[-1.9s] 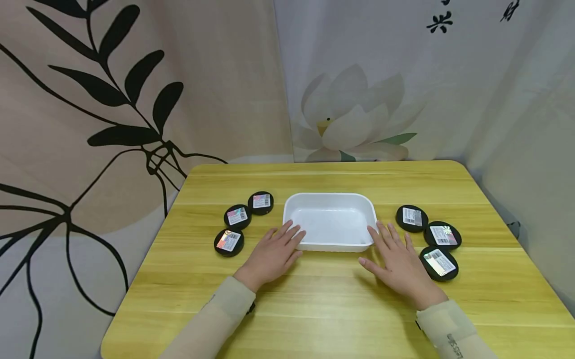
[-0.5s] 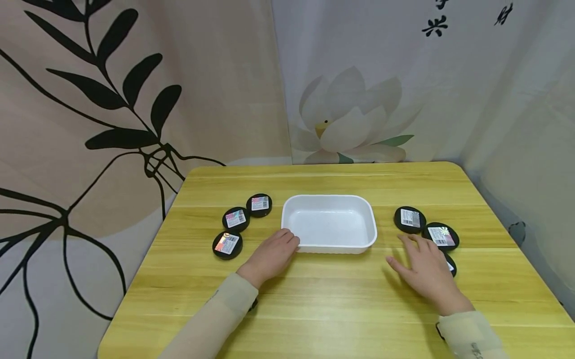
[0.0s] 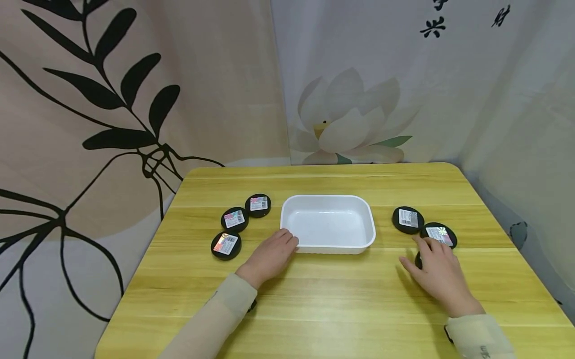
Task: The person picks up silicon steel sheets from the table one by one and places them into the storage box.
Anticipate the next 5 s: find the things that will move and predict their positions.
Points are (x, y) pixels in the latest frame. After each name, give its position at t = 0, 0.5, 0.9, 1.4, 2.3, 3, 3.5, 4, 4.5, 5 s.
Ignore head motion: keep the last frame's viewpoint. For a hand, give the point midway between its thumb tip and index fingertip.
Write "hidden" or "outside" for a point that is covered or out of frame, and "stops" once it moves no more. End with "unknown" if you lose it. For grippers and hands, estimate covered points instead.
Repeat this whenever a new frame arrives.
black round disc with barcode label: (420, 260) (420, 260) (420, 260) (420, 260) (435, 264) (433, 259) (427, 253) (417, 246) (414, 229) (405, 219)
right hand: (401, 247) (411, 252) (423, 257) (429, 264) (431, 269) (429, 262) (422, 253) (411, 248) (400, 237) (393, 230)

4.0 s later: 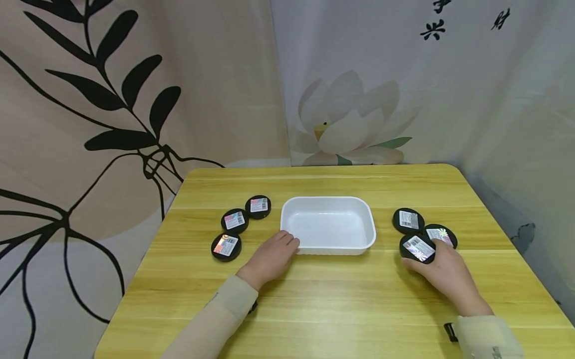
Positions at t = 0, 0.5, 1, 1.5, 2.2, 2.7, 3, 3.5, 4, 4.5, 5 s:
black round disc with barcode label: (418, 248) (408, 238) (400, 231) (393, 227) (378, 220) (368, 212) (363, 208) (357, 206) (349, 207) (337, 209) (329, 209)
right hand: (411, 249) (401, 239) (393, 231) (386, 228) (372, 221) (362, 214) (357, 211) (350, 209) (342, 211) (330, 213) (321, 213)

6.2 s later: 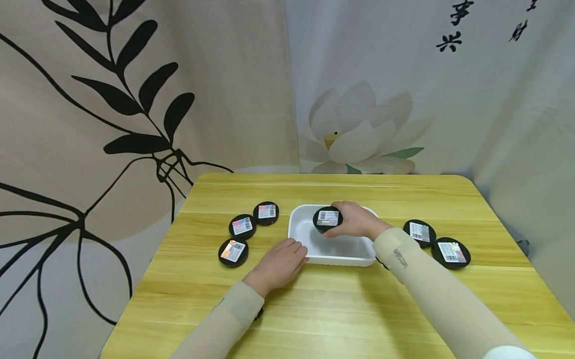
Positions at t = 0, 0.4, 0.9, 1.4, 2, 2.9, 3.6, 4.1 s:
black round disc with barcode label: (328, 218) (326, 219) (325, 218) (323, 218) (319, 220) (316, 222) (311, 224) (309, 228)
right hand: (321, 223) (319, 224) (318, 223) (316, 224) (312, 225) (310, 227) (306, 230) (304, 234)

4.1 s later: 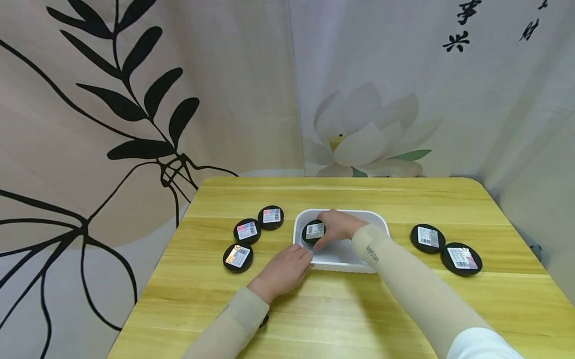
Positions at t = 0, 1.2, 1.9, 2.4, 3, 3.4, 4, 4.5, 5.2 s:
right hand: (310, 238) (313, 244) (322, 229) (337, 227) (351, 232) (361, 233) (383, 232) (393, 236) (402, 242)

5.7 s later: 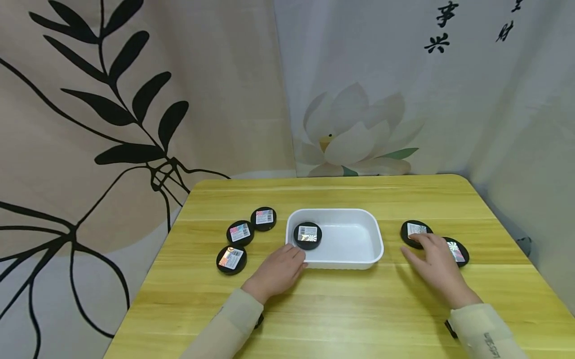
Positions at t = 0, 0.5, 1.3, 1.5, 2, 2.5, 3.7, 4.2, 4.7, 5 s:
black round disc with barcode label: (455, 251) (455, 251) (455, 251) (455, 251) (455, 251) (444, 249) (441, 247) stops
right hand: (399, 241) (409, 242) (430, 246) (434, 246) (440, 249) (441, 248) (441, 250) (441, 252) (442, 249) (440, 247)

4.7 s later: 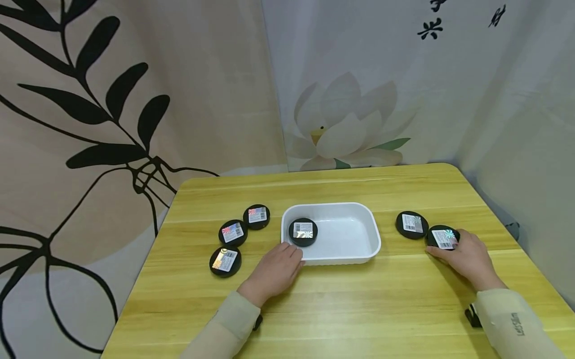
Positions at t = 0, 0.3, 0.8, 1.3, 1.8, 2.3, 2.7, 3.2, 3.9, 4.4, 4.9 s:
black round disc with barcode label: (444, 239) (443, 238) (441, 235) (427, 227) (420, 226) (414, 224) (410, 223) (407, 222) (397, 221) (390, 220) (383, 218)
right hand: (438, 240) (436, 238) (433, 235) (419, 228) (412, 227) (406, 225) (401, 224) (398, 223) (389, 222) (382, 220) (375, 219)

